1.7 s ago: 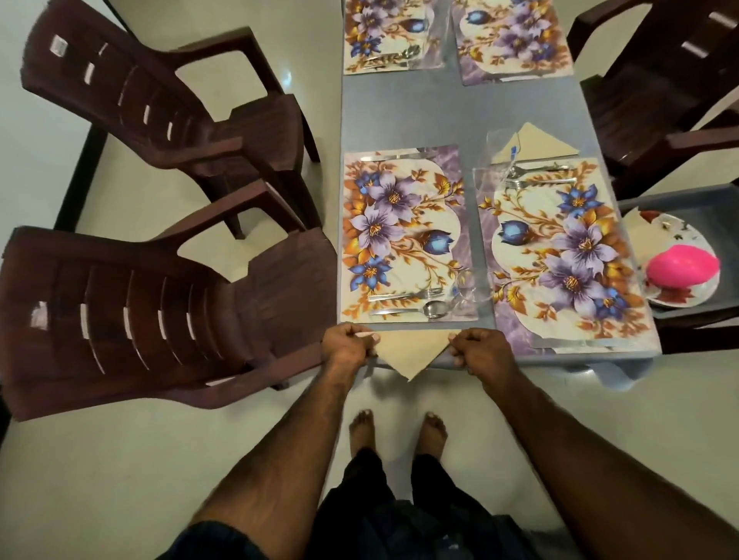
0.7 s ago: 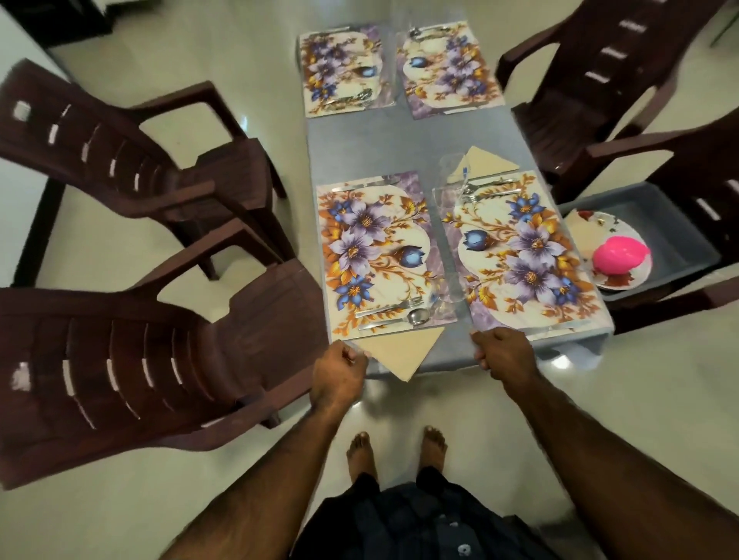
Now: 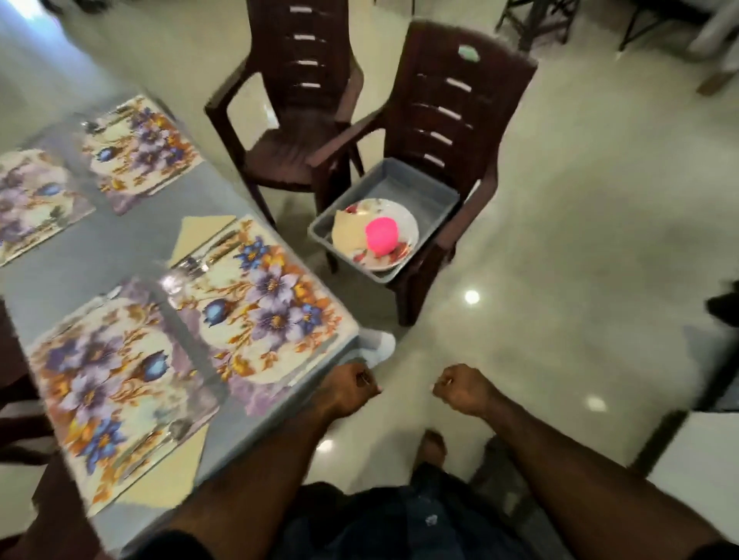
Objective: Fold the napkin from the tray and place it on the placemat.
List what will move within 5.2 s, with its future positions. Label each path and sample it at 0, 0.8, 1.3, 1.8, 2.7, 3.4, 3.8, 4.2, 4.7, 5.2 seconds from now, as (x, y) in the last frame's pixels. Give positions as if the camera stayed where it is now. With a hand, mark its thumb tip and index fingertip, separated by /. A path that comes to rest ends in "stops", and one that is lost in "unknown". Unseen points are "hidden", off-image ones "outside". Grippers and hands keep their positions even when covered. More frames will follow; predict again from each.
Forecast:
beige paper napkin: (350, 232) (350, 232) (350, 232) (351, 222) (375, 189) (343, 233) (411, 475) outside outside outside
beige paper napkin: hidden hidden hidden hidden (351, 186) (373, 140) hidden hidden hidden hidden
left hand: (384, 386)/(371, 388) (377, 219)/(375, 226) (342, 216)/(330, 219) (333, 216)/(332, 220) (361, 204)/(342, 208) (348, 229)/(338, 246) (448, 529)/(440, 530) outside outside unknown
right hand: (429, 391)/(439, 396) (420, 207)/(425, 210) (379, 210)/(380, 213) (376, 214)/(377, 216) (380, 185)/(379, 183) (351, 217)/(336, 234) (423, 429)/(402, 436) outside outside outside

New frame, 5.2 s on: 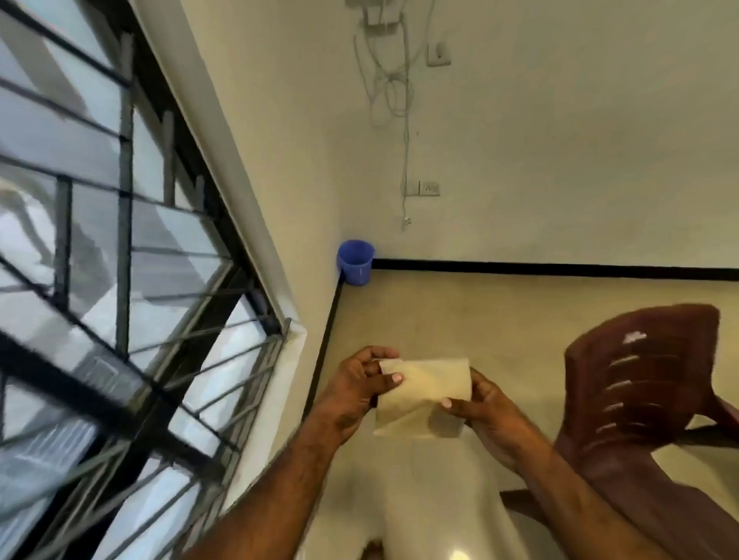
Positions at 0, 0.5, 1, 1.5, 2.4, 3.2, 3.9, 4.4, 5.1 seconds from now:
beige paper napkin: (423, 397) (467, 241) (527, 165) (606, 149) outside outside outside outside hidden
left hand: (399, 379)/(395, 358) (454, 230)/(451, 224) (512, 174)/(512, 177) (605, 149)/(611, 152) outside outside outside outside unknown
right hand: (440, 405)/(439, 370) (475, 248)/(473, 247) (538, 160)/(536, 173) (626, 157)/(630, 163) outside outside outside outside unknown

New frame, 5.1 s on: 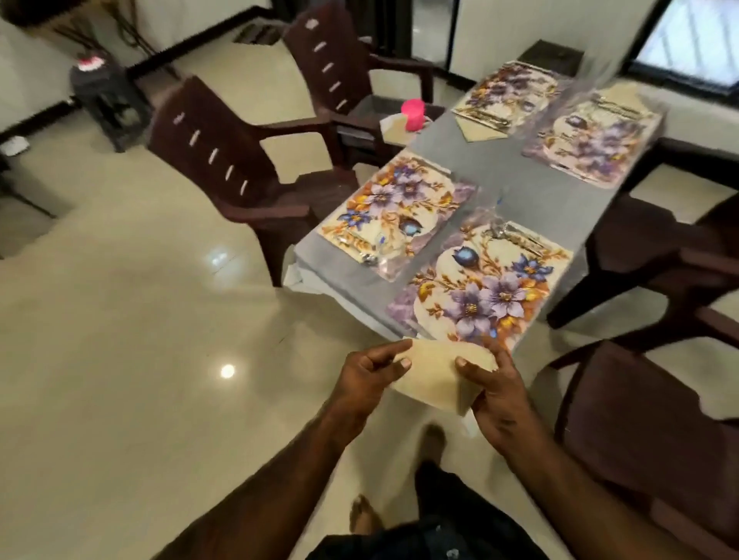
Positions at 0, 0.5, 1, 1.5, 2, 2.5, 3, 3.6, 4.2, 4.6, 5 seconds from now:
beige paper napkin: (442, 374) (489, 266) (485, 278) (490, 283) (479, 275) (484, 284) (464, 283) (475, 288) (465, 292) stops
left hand: (405, 367)/(406, 348) (460, 270)/(458, 249) (466, 283)/(459, 274) (459, 279)/(464, 269) (459, 282)/(461, 273) (454, 300)/(452, 287) (443, 294)/(450, 294) (459, 301)/(469, 281) (454, 322)/(461, 278) (439, 323)/(447, 269) (453, 289)/(456, 270)
right hand: (453, 368)/(470, 339) (503, 272)/(528, 249) (502, 292)/(514, 284) (511, 281)/(521, 263) (501, 272)/(503, 279) (502, 284)/(508, 283) (480, 298)/(475, 290) (488, 329)/(492, 314) (465, 311)/(480, 291) (480, 315)/(502, 298) (490, 307)/(500, 296)

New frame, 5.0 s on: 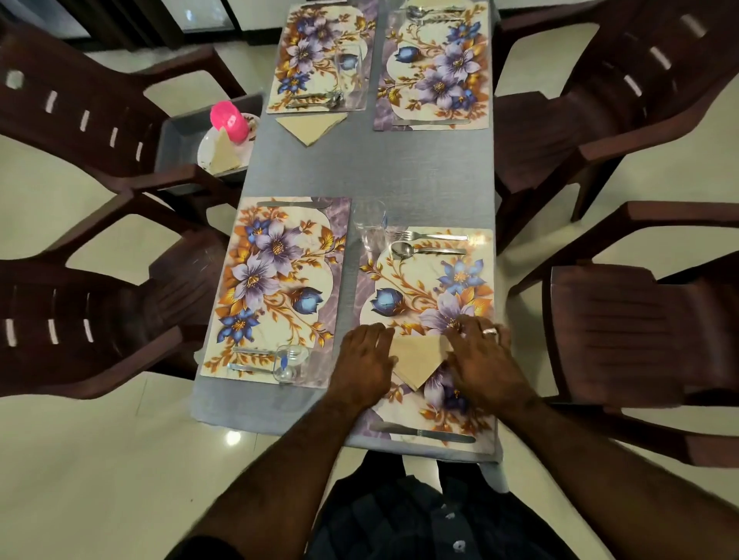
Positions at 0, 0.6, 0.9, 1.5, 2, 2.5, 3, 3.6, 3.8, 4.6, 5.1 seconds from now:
beige paper napkin: (417, 357) (414, 367) (414, 370) (418, 292) (414, 299) (419, 300) (418, 304) (421, 295) (425, 295) (437, 168) (422, 208)
left hand: (398, 361)/(388, 331) (389, 359)/(390, 336) (391, 364)/(390, 342) (390, 319)/(388, 309) (413, 350)/(401, 316) (387, 332)/(383, 311) (390, 319)/(406, 275) (415, 306)/(392, 290) (411, 310)/(409, 304) (399, 150)/(387, 132) (373, 169)/(360, 164)
right hand: (449, 360)/(450, 334) (443, 356)/(437, 347) (430, 360)/(427, 341) (458, 316)/(454, 298) (422, 345)/(422, 311) (461, 320)/(461, 293) (451, 308)/(418, 277) (442, 299)/(445, 279) (437, 308)/(433, 279) (446, 160)/(449, 157) (426, 201)/(434, 200)

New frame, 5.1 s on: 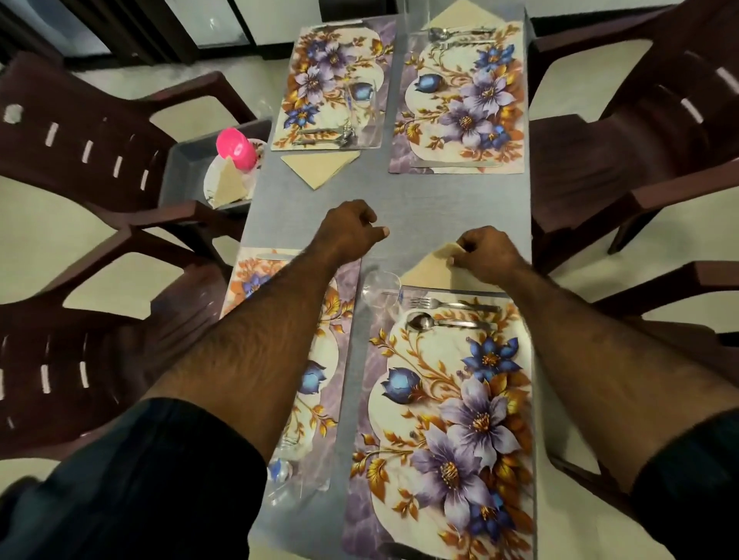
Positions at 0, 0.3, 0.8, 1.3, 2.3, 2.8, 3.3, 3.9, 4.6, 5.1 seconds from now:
left hand: (387, 229)/(371, 222) (377, 223)/(360, 211) (400, 402)/(390, 382) outside outside outside outside outside outside (41, 30)/(54, 33)
right hand: (449, 262)/(458, 260) (456, 254)/(470, 235) (454, 379)/(459, 363) outside outside outside outside outside outside/(37, 105) (54, 14)/(93, 23)

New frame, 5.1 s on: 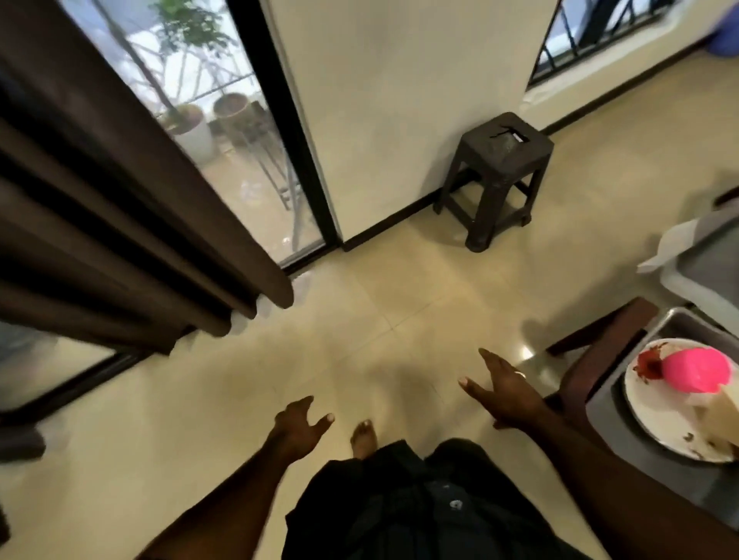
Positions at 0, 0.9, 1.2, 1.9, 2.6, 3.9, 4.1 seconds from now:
beige paper napkin: (722, 420) (722, 420) (722, 420) (722, 420) outside (484, 487) outside
left hand: (330, 415)/(307, 399) (617, 218)/(616, 210) (691, 244)/(698, 244) outside outside (533, 497)/(531, 507) outside
right hand: (460, 380)/(481, 349) (697, 271)/(713, 302) (692, 306)/(718, 344) outside outside (471, 494)/(476, 524) outside

